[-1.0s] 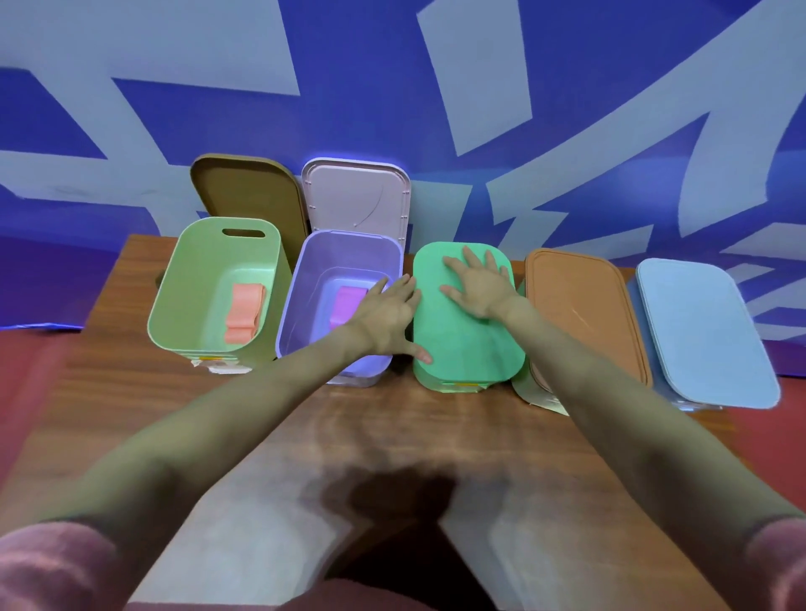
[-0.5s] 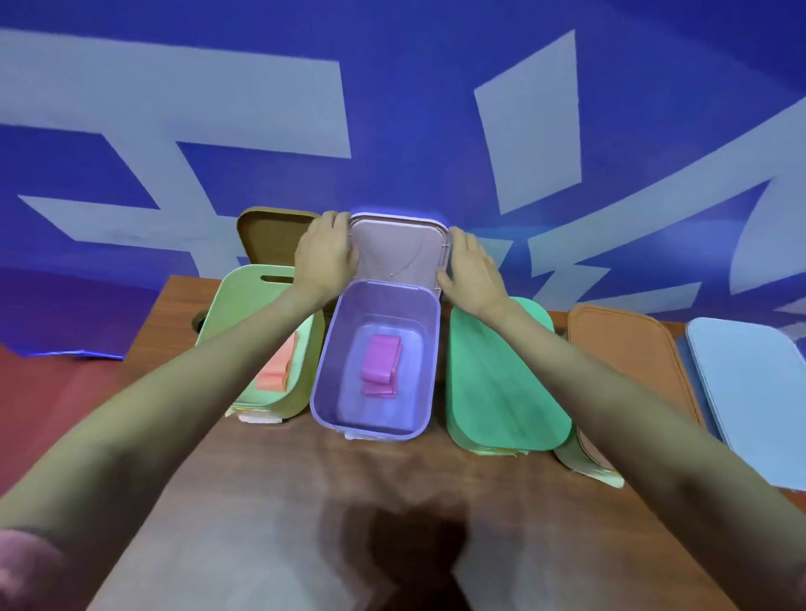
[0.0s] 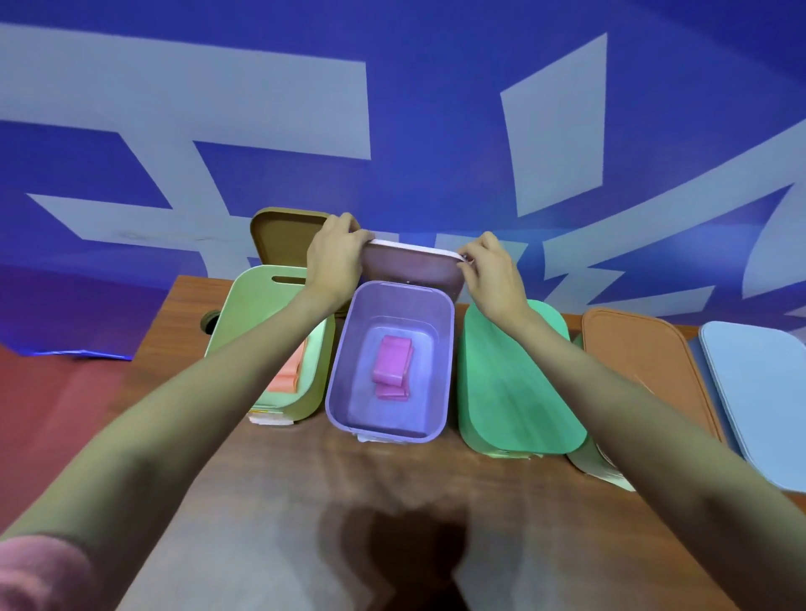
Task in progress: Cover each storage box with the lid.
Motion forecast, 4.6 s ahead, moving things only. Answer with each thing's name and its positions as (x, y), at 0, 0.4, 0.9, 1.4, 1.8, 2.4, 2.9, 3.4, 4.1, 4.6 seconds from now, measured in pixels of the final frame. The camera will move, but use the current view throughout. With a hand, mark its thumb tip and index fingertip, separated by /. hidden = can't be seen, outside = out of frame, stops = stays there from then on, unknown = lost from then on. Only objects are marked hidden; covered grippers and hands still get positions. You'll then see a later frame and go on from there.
lavender plastic lid: (412, 268) (411, 304) (398, 362) (399, 364) (393, 366) (383, 356) (382, 354) (387, 353) (379, 354) (379, 354)
left hand: (353, 248)/(367, 232) (339, 315)/(356, 305) (328, 420)/(339, 411) (327, 427)/(327, 423) (318, 433)/(322, 429) (334, 428)/(326, 408) (339, 366)/(352, 305) (344, 367)/(359, 298) (296, 260)/(291, 240) (234, 231)/(246, 223)
right hand: (462, 258)/(461, 258) (469, 326)/(467, 320) (440, 433)/(432, 419) (447, 446)/(435, 432) (425, 433)/(431, 431) (418, 417)/(423, 390) (404, 352)/(420, 325) (389, 337)/(416, 296) (373, 295)/(390, 268) (331, 248)/(331, 229)

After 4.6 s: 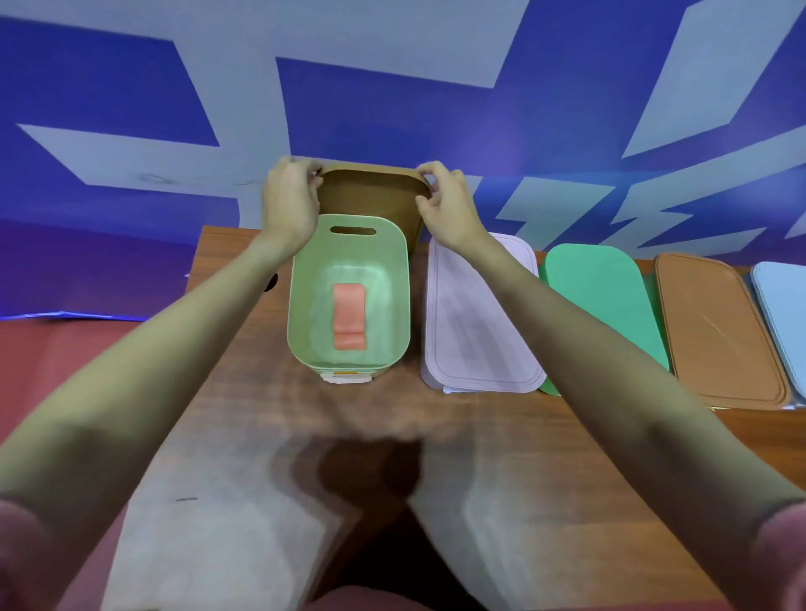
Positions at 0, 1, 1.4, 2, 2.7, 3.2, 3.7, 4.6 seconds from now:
olive-brown plastic lid: (368, 200) (353, 278) (355, 283) stops
left hand: (308, 175)/(316, 165) (282, 360)/(298, 325) (290, 364)/(300, 333) (312, 368)/(316, 330) (315, 331)/(310, 317) (318, 347)/(295, 310) (319, 352)/(286, 297) (316, 275)/(303, 232)
right hand: (423, 195)/(419, 173) (417, 340)/(399, 322) (412, 353)/(396, 336) (386, 366)/(375, 325) (376, 324)/(395, 285) (370, 330)/(385, 306) (366, 338)/(392, 301) (371, 296)/(390, 253)

